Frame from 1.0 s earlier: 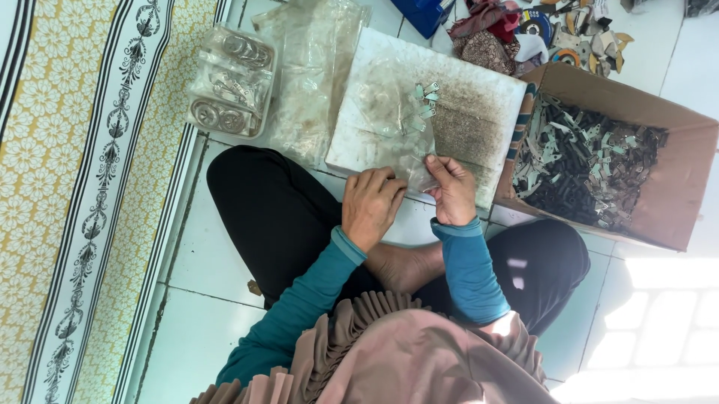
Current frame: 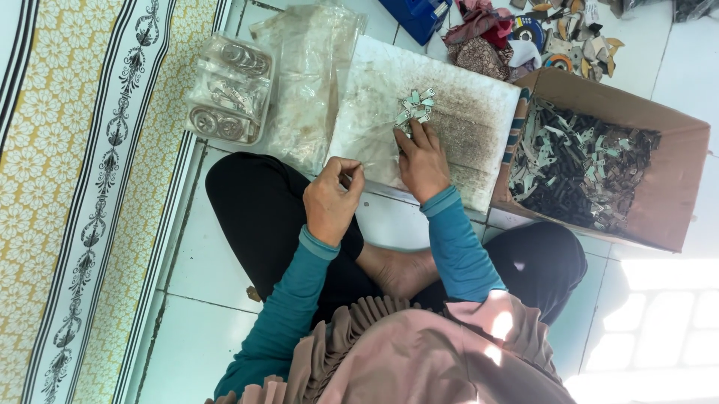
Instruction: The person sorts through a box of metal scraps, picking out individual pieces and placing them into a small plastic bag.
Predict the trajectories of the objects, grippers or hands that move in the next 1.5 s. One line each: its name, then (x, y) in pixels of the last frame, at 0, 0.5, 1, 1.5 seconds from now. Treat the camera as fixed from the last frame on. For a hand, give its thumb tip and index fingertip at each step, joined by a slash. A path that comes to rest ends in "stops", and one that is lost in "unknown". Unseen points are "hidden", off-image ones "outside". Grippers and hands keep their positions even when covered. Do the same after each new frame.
small clear plastic bag: (366, 129) (383, 123) (387, 104) (384, 101)
small shiny metal pieces: hidden hidden (473, 135) (440, 151)
left hand: (358, 168)/(357, 168) (379, 152)/(379, 149) (415, 137)/(411, 136) (412, 139)/(408, 138)
right hand: (403, 156)/(397, 131) (424, 141)/(421, 133) (480, 136)/(472, 134) (450, 143)/(440, 127)

